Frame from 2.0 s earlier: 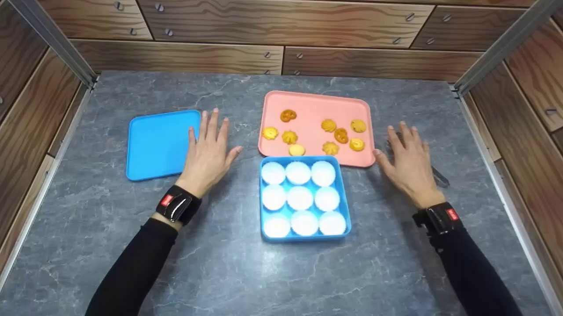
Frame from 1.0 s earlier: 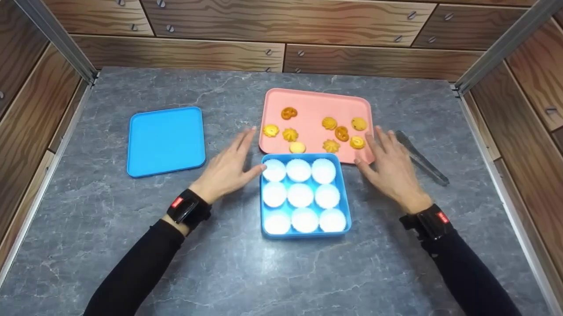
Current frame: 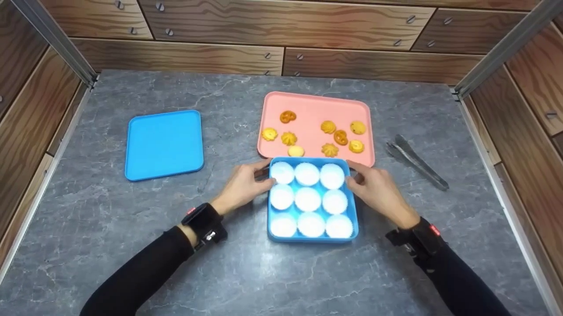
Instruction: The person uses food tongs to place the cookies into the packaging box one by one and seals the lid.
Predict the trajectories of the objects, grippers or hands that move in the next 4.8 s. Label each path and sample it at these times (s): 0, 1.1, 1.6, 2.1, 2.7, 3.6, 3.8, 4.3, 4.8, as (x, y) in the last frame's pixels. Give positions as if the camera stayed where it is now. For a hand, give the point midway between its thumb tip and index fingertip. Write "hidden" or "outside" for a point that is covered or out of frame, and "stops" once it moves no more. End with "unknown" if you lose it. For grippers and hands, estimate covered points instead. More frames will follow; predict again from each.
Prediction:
metal food tongs: (419, 162) (419, 162) (417, 161) (417, 161) (416, 153) (385, 148) stops
right hand: (353, 174) (357, 169) (418, 150) (413, 164) (416, 159) (390, 157) (386, 157) stops

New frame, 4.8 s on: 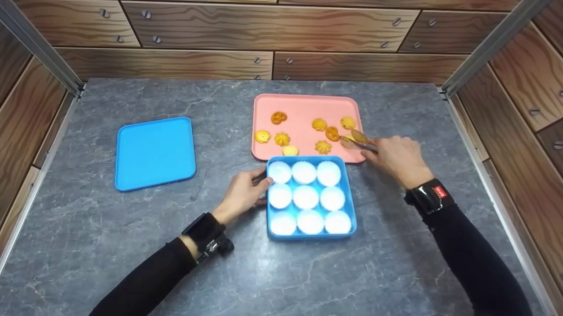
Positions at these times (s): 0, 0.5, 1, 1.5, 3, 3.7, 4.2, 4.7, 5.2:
metal food tongs: (373, 147) (373, 147) (372, 144) (368, 146) (384, 148) (323, 163) (310, 169) (307, 170) (310, 165)
round yellow swirl cookie: (348, 140) (348, 140) (347, 139) (341, 141) (350, 141) (292, 160) (282, 167) (282, 170) (282, 172)
right hand: (375, 156) (377, 155) (378, 155) (373, 157) (387, 157) (332, 167) (321, 178) (316, 180) (321, 177)

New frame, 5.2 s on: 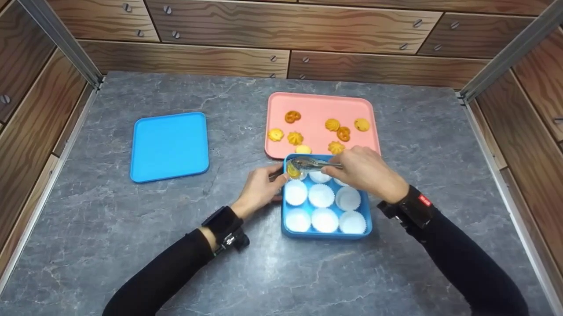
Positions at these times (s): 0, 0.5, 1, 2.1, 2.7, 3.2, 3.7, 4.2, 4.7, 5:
metal food tongs: (324, 165) (326, 166) (350, 143) (365, 148) (364, 146) (360, 144) (364, 145) (371, 137) (355, 161) (346, 165)
golden star-shaped cookie: (336, 147) (336, 147) (336, 147) (336, 147) (336, 147) (336, 147) (337, 145) (340, 135) (326, 164) (322, 170)
right hand: (333, 178) (334, 178) (357, 155) (373, 155) (370, 151) (368, 151) (371, 151) (378, 146) (366, 166) (361, 169)

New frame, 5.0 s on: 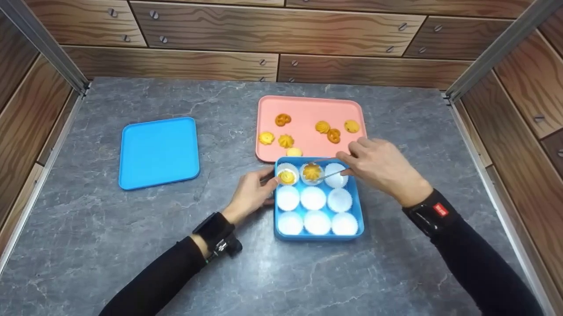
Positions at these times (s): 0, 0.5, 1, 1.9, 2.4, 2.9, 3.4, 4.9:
metal food tongs: (336, 167) (335, 166) (335, 168) (335, 171) (335, 171) (355, 142) (365, 139) (346, 124)
right hand: (351, 171) (348, 171) (345, 173) (349, 175) (349, 177) (363, 149) (369, 147) (355, 133)

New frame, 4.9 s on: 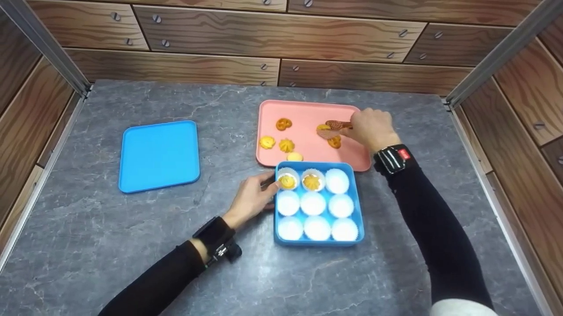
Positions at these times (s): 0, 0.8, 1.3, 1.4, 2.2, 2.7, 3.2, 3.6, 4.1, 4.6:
metal food tongs: (347, 129) (348, 133) (356, 139) (357, 143) (372, 168) (367, 176) (362, 176) (358, 177) stops
round golden ridged cookie: (323, 130) (323, 131) (327, 133) (329, 135) (339, 162) (339, 173) (339, 176) (337, 179) stops
right hand: (355, 138) (354, 139) (362, 148) (365, 153) (380, 177) (379, 183) (375, 183) (371, 184) stops

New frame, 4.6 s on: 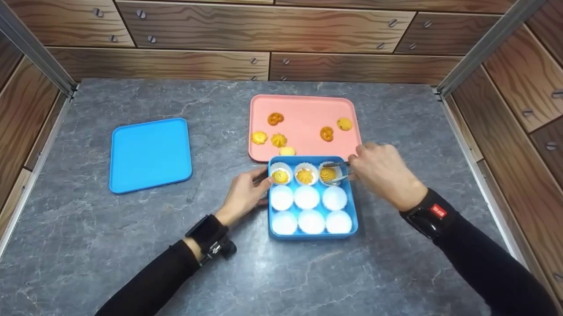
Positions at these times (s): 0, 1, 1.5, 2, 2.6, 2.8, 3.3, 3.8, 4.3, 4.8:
metal food tongs: (348, 170) (363, 137) (351, 138) (342, 135) (335, 134) (335, 134) (341, 134) (347, 135) (349, 138) (342, 154)
brown pretzel-shaped cookie: (326, 133) (326, 133) (326, 133) (326, 133) (321, 131) (321, 130) (325, 129) (325, 130) (324, 129) (313, 146)
right hand: (360, 175) (372, 150) (360, 147) (350, 143) (343, 143) (343, 143) (350, 143) (356, 146) (360, 150) (357, 166)

